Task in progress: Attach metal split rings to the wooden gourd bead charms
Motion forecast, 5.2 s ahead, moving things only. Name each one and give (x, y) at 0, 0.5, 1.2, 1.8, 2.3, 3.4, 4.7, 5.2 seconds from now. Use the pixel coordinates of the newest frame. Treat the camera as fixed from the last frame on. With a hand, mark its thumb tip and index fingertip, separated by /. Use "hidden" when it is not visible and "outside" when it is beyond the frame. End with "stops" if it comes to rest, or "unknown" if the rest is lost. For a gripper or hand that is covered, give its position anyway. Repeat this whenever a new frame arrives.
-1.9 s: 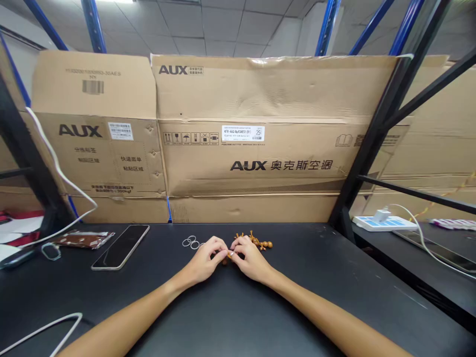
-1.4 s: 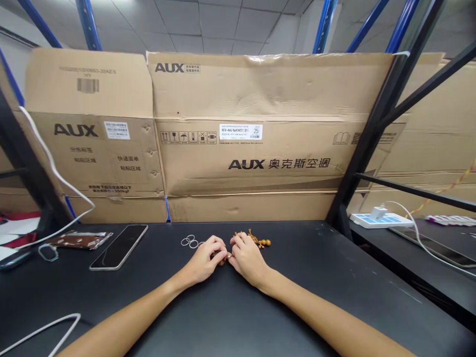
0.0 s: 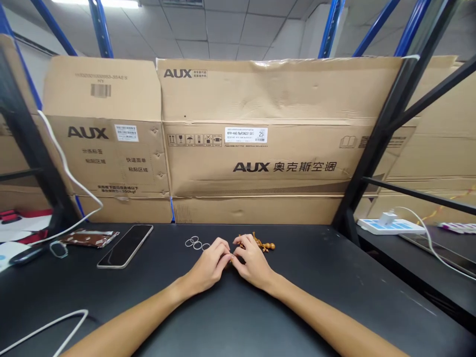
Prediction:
wooden gourd charm: hidden hidden (230, 263) (229, 263) (208, 245) (218, 251) hidden hidden
left hand: (230, 254)/(230, 261) (231, 255)/(232, 264) (231, 253)/(233, 261) (230, 252)/(230, 262) (217, 241)/(213, 251) (221, 240)/(220, 247) (208, 241)/(208, 236) (208, 241)/(208, 237)
right hand: (233, 255)/(234, 262) (232, 256)/(231, 261) (233, 252)/(234, 262) (231, 256)/(236, 266) (233, 254)/(239, 256) (231, 258)/(220, 249) (233, 246)/(238, 242) (225, 244)/(229, 250)

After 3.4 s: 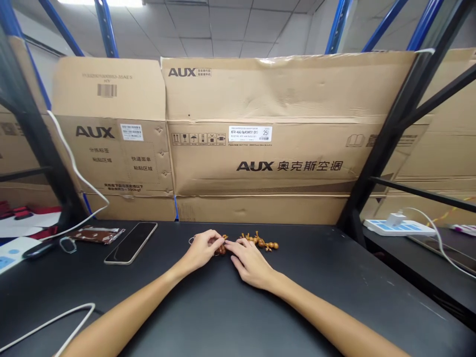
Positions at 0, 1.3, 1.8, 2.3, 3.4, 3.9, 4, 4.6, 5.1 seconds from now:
left hand: (225, 239)/(223, 245) (212, 239)/(212, 234) (211, 239)/(211, 236) (211, 240)/(211, 236) (212, 239)/(211, 234) (213, 238)/(211, 233) (213, 238)/(211, 233) (215, 243)/(217, 239) (214, 241)/(215, 241)
right hand: (234, 256)/(223, 247) (236, 245)/(241, 240) (228, 243)/(232, 249) (235, 249)/(237, 243) (243, 245)/(249, 238) (244, 247)/(250, 235) (244, 248)/(250, 235) (244, 248)/(245, 237) (243, 246)/(241, 237)

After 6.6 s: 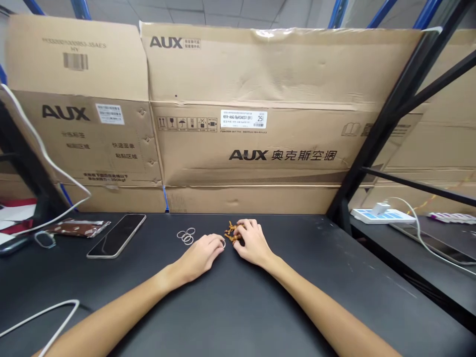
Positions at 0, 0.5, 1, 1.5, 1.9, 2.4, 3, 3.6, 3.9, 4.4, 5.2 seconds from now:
right hand: (238, 241)/(236, 237) (236, 243)/(230, 237) (235, 233)/(229, 231) (226, 241)/(227, 241) (223, 244)/(225, 239) (222, 244)/(227, 241) (224, 244)/(230, 239) (226, 243)/(222, 239) (228, 243)/(223, 241) (228, 246)/(223, 244) (230, 243)/(226, 242)

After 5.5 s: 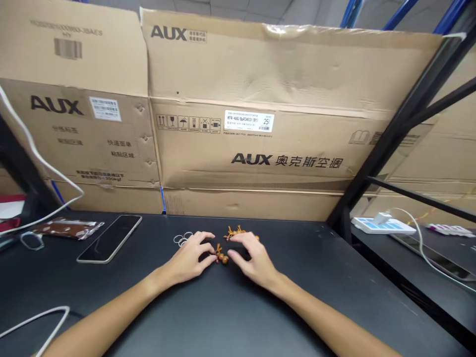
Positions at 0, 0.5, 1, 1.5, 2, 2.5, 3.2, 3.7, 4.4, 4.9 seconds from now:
wooden gourd charm: (222, 256) (221, 241) (206, 229) stops
metal split ring: (217, 240) (214, 232) (210, 224) stops
wooden gourd charm: hidden hidden (249, 248) (241, 247) (244, 243) (221, 254) (226, 257) (230, 260) stops
left hand: (214, 255)/(214, 258) (219, 261)/(222, 242) (220, 265)/(223, 254) (214, 256)/(211, 250) (213, 259)/(213, 247) (211, 255)/(214, 251) (211, 256)/(216, 251) (212, 256)/(219, 258) (217, 254)/(215, 254) (216, 256)/(214, 257)
right hand: (232, 251)/(231, 242) (245, 253)/(237, 249) (247, 249)/(242, 241) (241, 248)/(236, 246) (246, 245)/(240, 239) (240, 255)/(234, 247) (227, 265)/(228, 267) (232, 265)/(225, 259) stops

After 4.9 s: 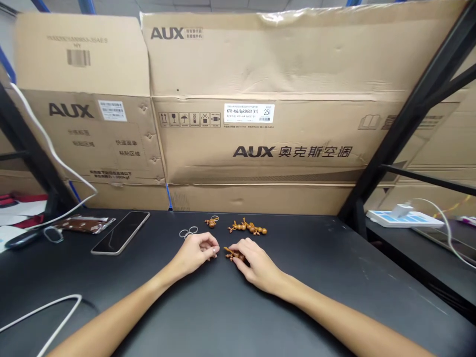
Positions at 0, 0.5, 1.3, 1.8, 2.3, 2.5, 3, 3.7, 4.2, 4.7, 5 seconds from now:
wooden gourd charm: (234, 254) (234, 253) (237, 253) (235, 255) (237, 260) (236, 262) (236, 266) (235, 264) (237, 265) (240, 260) (238, 259)
metal split ring: (216, 250) (218, 248) (218, 250) (222, 247) (225, 253) (227, 253) (229, 256) (228, 256) (228, 257) (227, 254) (226, 254)
left hand: (220, 249)/(218, 250) (222, 253)/(215, 255) (222, 257)/(220, 252) (223, 256)/(222, 253) (228, 260)/(227, 263) (231, 261)/(229, 264) (232, 261)/(229, 267) (232, 260)/(229, 266) (233, 262)/(228, 270) (229, 259)/(224, 271) (228, 258)/(226, 265)
right hand: (237, 258)/(228, 253) (237, 256)/(231, 254) (236, 256)/(232, 254) (237, 254)/(233, 256) (232, 255)/(236, 258) (231, 257)/(233, 260) (233, 253)/(233, 258) (231, 257)/(233, 263) (229, 260)/(233, 266) (232, 255)/(233, 262) (232, 253)/(234, 259)

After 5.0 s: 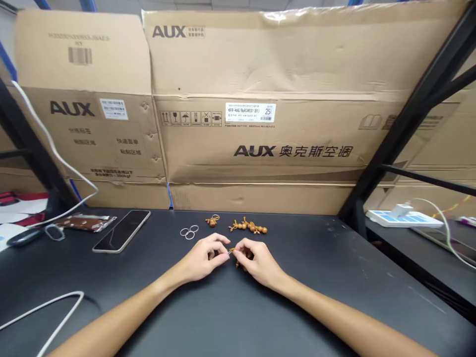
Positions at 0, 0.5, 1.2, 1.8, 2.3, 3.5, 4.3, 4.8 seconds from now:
wooden gourd charm: (239, 257) (239, 255) (236, 258) (230, 249) (231, 246) (220, 212) stops
metal split ring: (228, 252) (229, 252) (228, 253) (218, 245) (217, 244) (218, 217) stops
left hand: (229, 256)/(227, 263) (230, 257)/(227, 265) (229, 257)/(227, 265) (220, 247)/(218, 253) (229, 262)/(223, 266) (223, 258)/(226, 240) (223, 258)/(226, 242) (222, 254)/(218, 237)
right hand: (233, 251)/(235, 257) (234, 252)/(236, 258) (234, 253)/(236, 260) (234, 254)/(231, 232) (234, 258)/(240, 265) unknown

